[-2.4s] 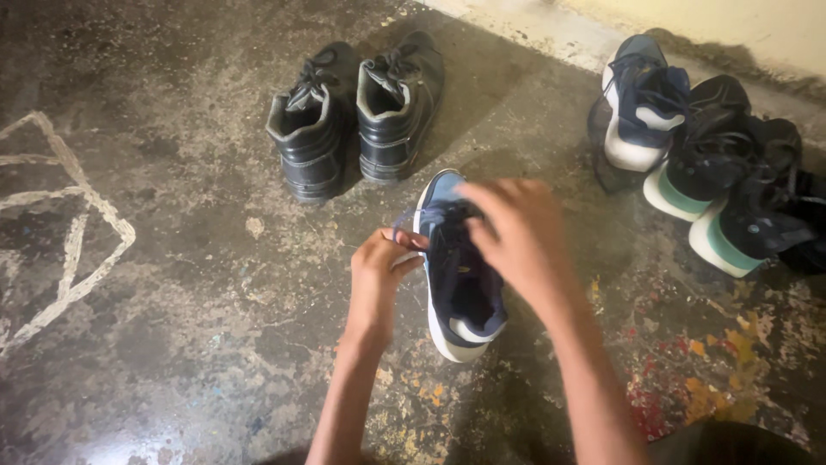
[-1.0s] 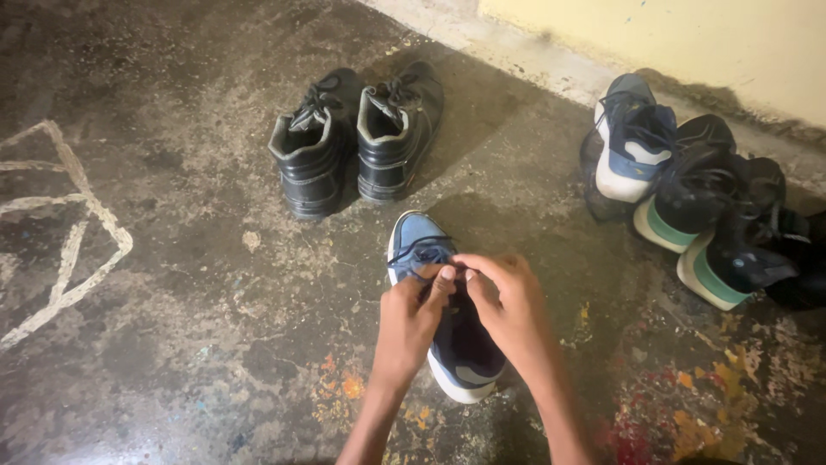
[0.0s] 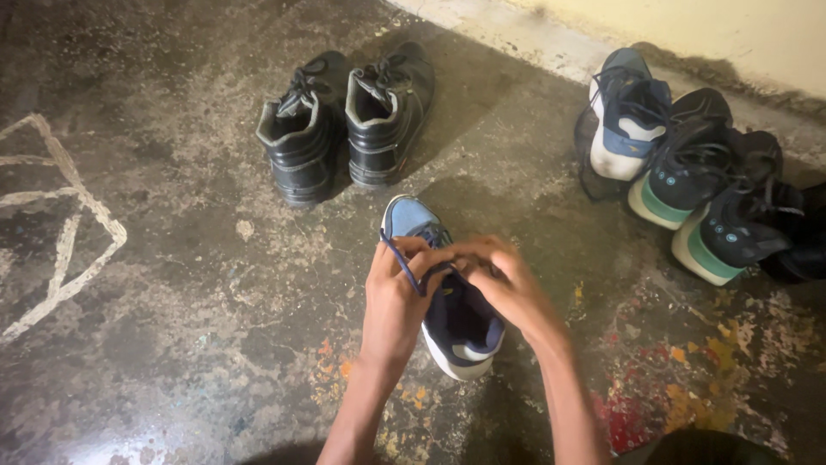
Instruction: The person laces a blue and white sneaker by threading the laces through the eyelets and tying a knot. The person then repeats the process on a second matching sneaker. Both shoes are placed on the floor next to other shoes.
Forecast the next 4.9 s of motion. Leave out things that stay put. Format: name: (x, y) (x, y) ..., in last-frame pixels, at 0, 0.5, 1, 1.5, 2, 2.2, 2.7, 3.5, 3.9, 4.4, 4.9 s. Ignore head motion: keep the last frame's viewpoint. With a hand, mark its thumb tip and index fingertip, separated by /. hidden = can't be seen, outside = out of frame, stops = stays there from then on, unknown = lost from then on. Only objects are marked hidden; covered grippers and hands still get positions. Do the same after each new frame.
left hand: (447, 275)/(445, 254) (429, 258)/(437, 250) (394, 291)/(393, 318) (424, 287)/(425, 260) (386, 287)/(386, 285) (372, 278)/(373, 276) (394, 255)/(425, 275) (432, 252)/(445, 269) (429, 249)/(440, 251) (437, 279)/(452, 260) (394, 282)/(398, 258)
right hand: (469, 276)/(458, 262) (481, 256)/(468, 232) (508, 258)/(490, 229) (483, 258)/(481, 246) (514, 242)/(507, 235) (515, 241)/(511, 235) (516, 257)/(503, 245) (456, 261)/(460, 247) (450, 274)/(451, 263) (450, 280)/(443, 250) (493, 264)/(490, 256)

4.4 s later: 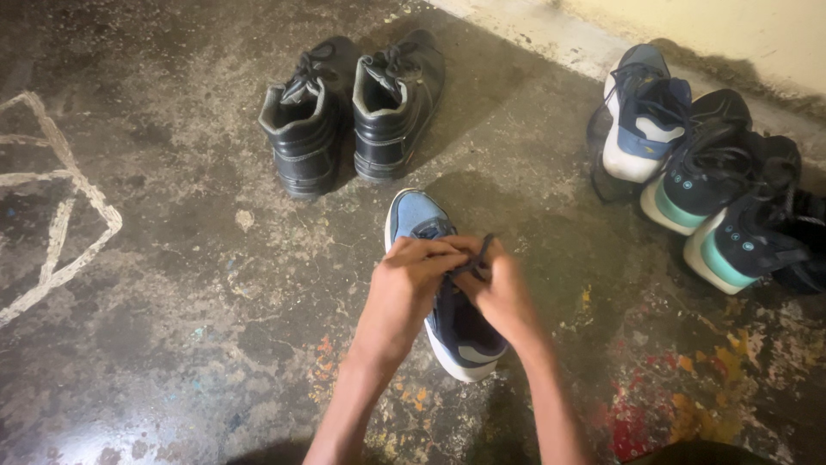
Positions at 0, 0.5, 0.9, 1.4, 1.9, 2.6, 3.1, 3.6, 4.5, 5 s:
left hand: (442, 276)/(459, 257) (397, 278)/(401, 253) (399, 281)/(403, 249) (390, 250)/(418, 253) (355, 241)/(386, 259) (431, 267)/(428, 253) (394, 253)/(408, 258) (461, 286)/(468, 258) (424, 253)/(442, 258) (432, 264)/(439, 256)
right hand: (454, 276)/(448, 245) (498, 261)/(495, 253) (527, 249)/(521, 246) (514, 240)/(512, 208) (432, 275)/(430, 261) (436, 277)/(438, 260) (499, 268)/(496, 261) (469, 277)/(469, 270) (455, 262)/(454, 247) (454, 265)/(450, 267)

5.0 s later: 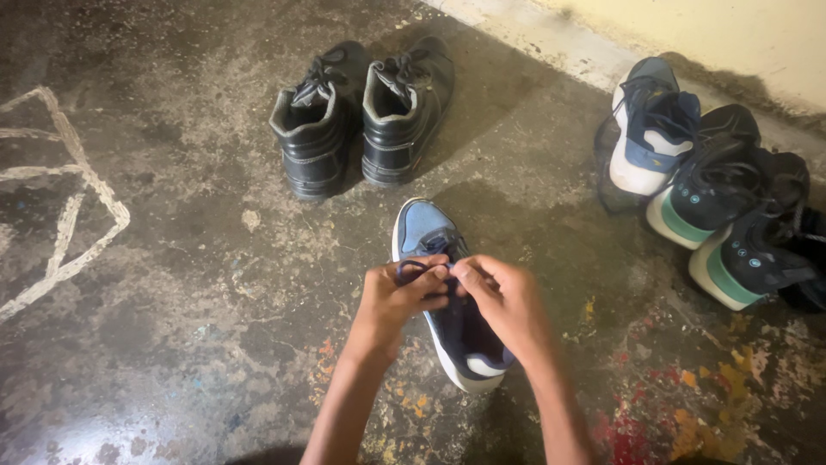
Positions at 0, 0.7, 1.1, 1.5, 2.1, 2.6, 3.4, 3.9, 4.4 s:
blue and white sneaker: (450, 294) (451, 301) (451, 302) (453, 300) (451, 303) (453, 299) (445, 262) stops
left hand: (439, 267)/(447, 259) (432, 290)/(451, 255) (436, 282)/(439, 240) (430, 293)/(426, 249) (428, 294)/(410, 267) (440, 283)/(440, 266) (447, 223)/(448, 210) (443, 224)/(438, 210) (439, 230)/(445, 218)
right hand: (461, 268)/(457, 271) (456, 282)/(443, 264) (469, 277)/(464, 267) (501, 264)/(491, 258) (506, 254)/(501, 235) (479, 269)/(467, 252) (454, 221)/(448, 210) (445, 230)/(448, 198) (465, 227)/(469, 202)

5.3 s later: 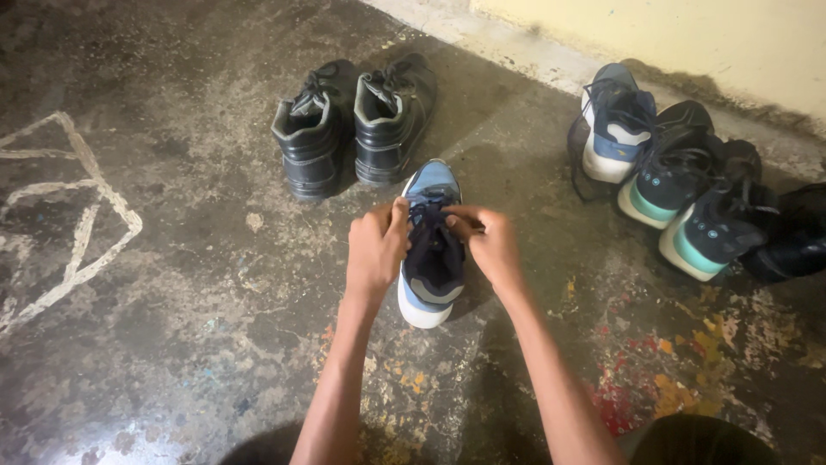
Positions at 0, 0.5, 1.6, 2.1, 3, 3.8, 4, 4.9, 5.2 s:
left hand: (399, 201)/(404, 234) (377, 212)/(381, 241) (421, 235)/(415, 226) (382, 253)/(379, 241) (415, 219)/(409, 239) (413, 236)/(382, 254) (425, 216)/(412, 233) (447, 201)/(443, 201) (441, 193)/(447, 201)
right hand: (447, 221)/(446, 211) (474, 221)/(468, 218) (442, 232)/(430, 209) (452, 230)/(432, 193) (476, 226)/(467, 221) (497, 211)/(482, 207) (489, 209)/(486, 203) (461, 198)/(456, 181) (454, 212)/(450, 208)

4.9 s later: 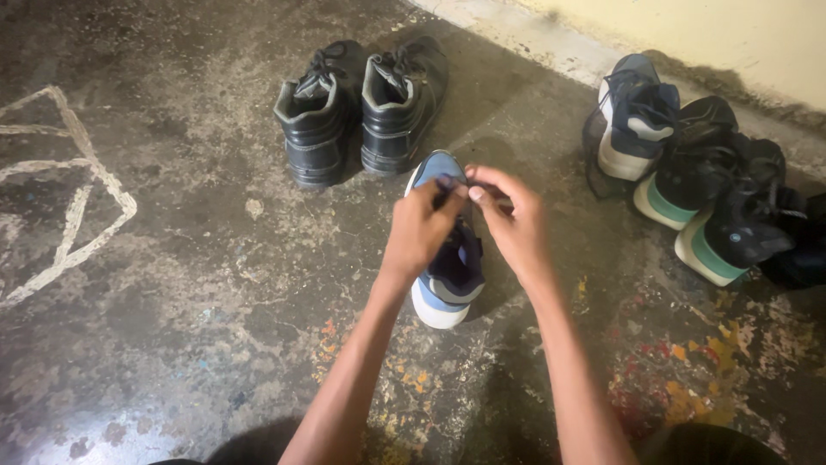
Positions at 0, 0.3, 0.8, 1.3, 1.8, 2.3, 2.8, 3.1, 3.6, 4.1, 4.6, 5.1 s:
blue and white sneaker: (447, 240) (447, 238) (446, 242) (445, 240) (447, 231) (492, 79) (492, 89) stops
blue and white sneaker: (636, 118) (636, 118) (636, 118) (636, 118) (636, 118) (636, 118) (635, 109) (514, 189) (511, 202) (499, 181) (496, 179) (492, 168)
long dark shoelace: (586, 154) (586, 154) (586, 154) (586, 154) (586, 154) (586, 154) (585, 145) (574, 159) (549, 190) (561, 204) (528, 187) (667, 203)
left hand: (460, 193)/(455, 192) (453, 184)/(458, 192) (433, 199)/(453, 181) (442, 207)/(426, 202) (449, 312)/(426, 224) (477, 128)/(457, 101) (530, 145)/(517, 136) (493, 198)/(478, 190) (518, 254)/(505, 221) (547, 218)/(547, 216) (530, 98)/(556, 99) (480, 210)/(476, 140)
right hand: (475, 190)/(470, 171) (466, 204)/(461, 199) (464, 197)/(447, 193) (473, 205)/(467, 201) (470, 241)/(492, 209) (518, 106)/(541, 78) (604, 129)/(621, 127) (490, 216)/(498, 204) (559, 174)/(539, 169) (590, 173)/(578, 164) (514, 199)/(508, 187) (714, 192)/(712, 185)

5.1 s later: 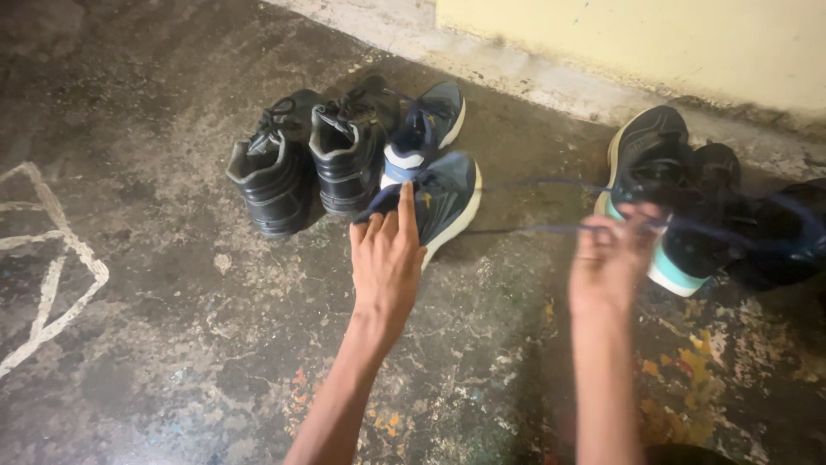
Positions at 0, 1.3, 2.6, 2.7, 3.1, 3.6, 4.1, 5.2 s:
blue and white sneaker: (423, 213) (388, 268) (385, 278) (386, 278) (392, 276) (392, 280) (388, 276) (400, 282)
long dark shoelace: (607, 227) (551, 218) (555, 227) stops
left hand: (421, 252)/(404, 188) (400, 312)/(402, 269) (405, 244)/(406, 239) (405, 244)/(406, 240) (413, 247)/(415, 241) (412, 246)/(414, 245) (405, 252)/(407, 251) (409, 248)/(411, 244)
right hand: (648, 213)/(648, 206) (523, 260)/(504, 223) (436, 250)/(432, 242) (438, 249)/(433, 244) (448, 246)/(446, 245) (444, 241)/(437, 234) (432, 245)/(426, 234) (438, 245)/(437, 237)

